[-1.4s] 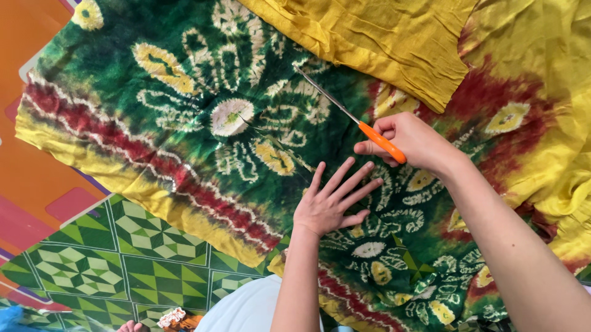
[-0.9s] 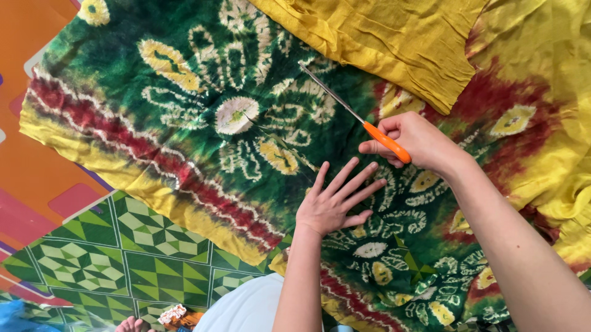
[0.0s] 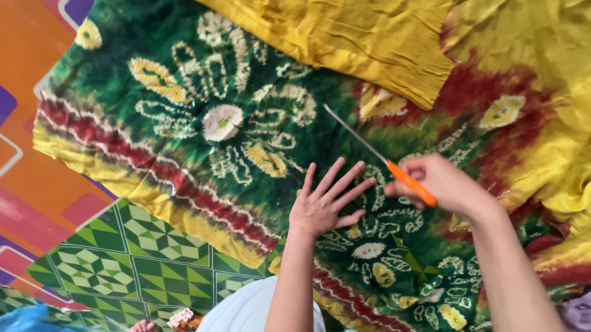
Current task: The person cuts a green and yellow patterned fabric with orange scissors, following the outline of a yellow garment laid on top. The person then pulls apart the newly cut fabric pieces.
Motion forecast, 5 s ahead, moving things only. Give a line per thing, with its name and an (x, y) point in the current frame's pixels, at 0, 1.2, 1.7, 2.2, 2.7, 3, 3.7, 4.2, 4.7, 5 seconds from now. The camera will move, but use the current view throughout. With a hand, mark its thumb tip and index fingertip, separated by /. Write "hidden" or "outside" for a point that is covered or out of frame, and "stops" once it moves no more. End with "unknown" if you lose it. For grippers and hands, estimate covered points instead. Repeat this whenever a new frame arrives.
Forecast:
orange-handled scissors: (392, 167) (289, 305) outside outside outside outside outside (28, 208) (161, 75) (194, 80)
left hand: (366, 210)/(373, 177) (365, 215)/(377, 183) (362, 214)/(373, 184) (314, 205)/(340, 180) outside outside outside outside outside (238, 12)/(265, 27)
right hand: (393, 186)/(393, 187) (279, 295)/(272, 303) outside outside outside (170, 324)/outside outside (6, 160)/(62, 166) (166, 50)/(139, 67) (188, 68)/(160, 62)

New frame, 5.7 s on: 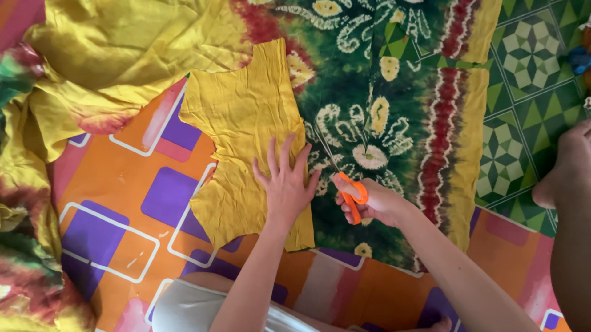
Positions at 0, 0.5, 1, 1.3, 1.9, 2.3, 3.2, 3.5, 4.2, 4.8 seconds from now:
orange-handled scissors: (343, 176) (349, 183) (346, 191) (346, 191) (342, 191) (340, 194) (336, 194) (333, 190) (328, 180) (325, 172)
left hand: (318, 172)/(307, 147) (319, 168)/(307, 143) (310, 126)/(311, 129) (308, 126)/(310, 128) (313, 125)/(309, 128) (311, 125)/(308, 129) (314, 176)/(312, 153) (315, 178)/(312, 153) stops
right hand: (338, 174)/(343, 203) (338, 186)/(353, 210) (336, 195)/(353, 217) (334, 196)/(353, 218) (331, 198)/(351, 216) (328, 200)/(345, 219) (326, 198)/(336, 218) (324, 191)/(331, 215) (319, 181)/(324, 205) (316, 170)/(321, 196)

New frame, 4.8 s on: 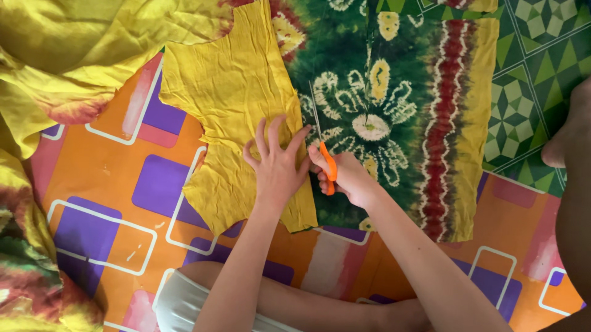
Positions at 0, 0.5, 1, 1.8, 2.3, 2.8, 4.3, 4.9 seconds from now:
orange-handled scissors: (323, 148) (323, 140) (319, 130) (317, 117) (315, 106) (314, 95) (310, 62) (309, 50)
left hand: (308, 158)/(307, 130) (305, 149)/(303, 125) (291, 140)/(279, 109) (286, 134)/(275, 107) (282, 128)/(272, 103) (301, 147)/(276, 104) stops
right hand: (314, 147)/(320, 174) (314, 140)/(320, 168) (310, 129)/(316, 157) (305, 115)/(315, 144) (303, 102)/(312, 133) (301, 93)/(311, 122) (294, 59)/(309, 88) (294, 45)/(310, 79)

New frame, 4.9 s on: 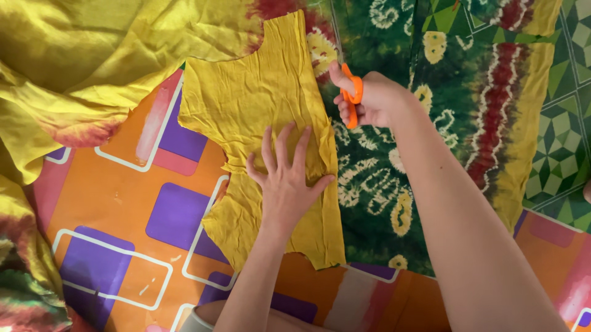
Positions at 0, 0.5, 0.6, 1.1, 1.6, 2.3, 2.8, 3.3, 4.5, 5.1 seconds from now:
orange-handled scissors: (346, 70) (347, 68) (347, 66) (379, 111) outside outside (447, 101) (414, 36) (419, 2) outside
left hand: (334, 179)/(306, 129) (334, 178)/(305, 129) (333, 178)/(305, 129) (334, 181)/(324, 142) (251, 199)/(237, 175) (261, 234)/(252, 202) (162, 141)/(149, 129) (135, 116)/(115, 109) (140, 117)/(119, 115) (139, 116)/(118, 114)
right hand: (331, 65)/(342, 100) (331, 67)/(345, 96) (330, 66)/(343, 96) (370, 112)/(374, 140) (564, 217)/(563, 217) outside/(585, 243) (445, 114)/(461, 127) (419, 40)/(433, 57) (433, 14)/(440, 16) outside/(420, 1)

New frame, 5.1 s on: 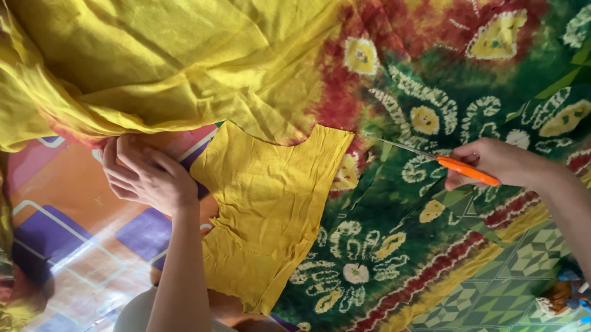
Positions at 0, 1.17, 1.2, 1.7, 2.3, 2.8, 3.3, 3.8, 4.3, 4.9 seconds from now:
orange-handled scissors: (441, 160) (436, 154) (435, 154) (430, 151) (422, 153) (408, 146) (402, 143) (402, 108) (356, 72) (382, 76)
right hand: (444, 174)/(442, 169) (445, 156)/(448, 168) (445, 155)/(447, 168) (440, 160)/(438, 163) (427, 157)/(430, 164) (415, 157)/(415, 159) (408, 144)/(408, 153) (413, 124)/(418, 124) (400, 39)/(392, 54) (412, 99)/(415, 59)

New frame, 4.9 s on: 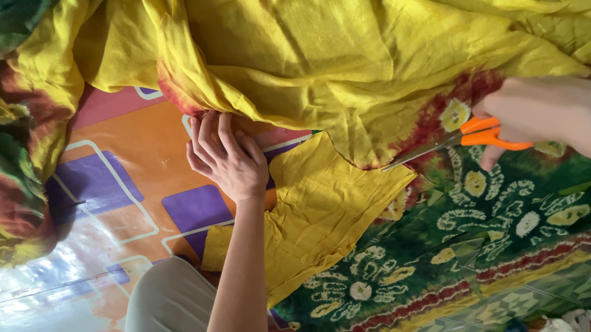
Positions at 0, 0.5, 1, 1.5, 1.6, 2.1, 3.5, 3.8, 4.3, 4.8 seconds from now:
orange-handled scissors: (462, 136) (462, 144) (452, 154) (447, 171) (447, 172) (436, 182) (404, 205) (396, 204) (382, 202) (370, 203)
right hand: (486, 166)/(495, 132) (479, 174)/(489, 148) (475, 160)/(486, 158) (461, 182)/(462, 179) (460, 187)/(463, 184) (446, 195)/(456, 195) (404, 221)/(404, 221) (394, 219)/(398, 222) (376, 221)/(386, 225) (364, 217)/(372, 221)

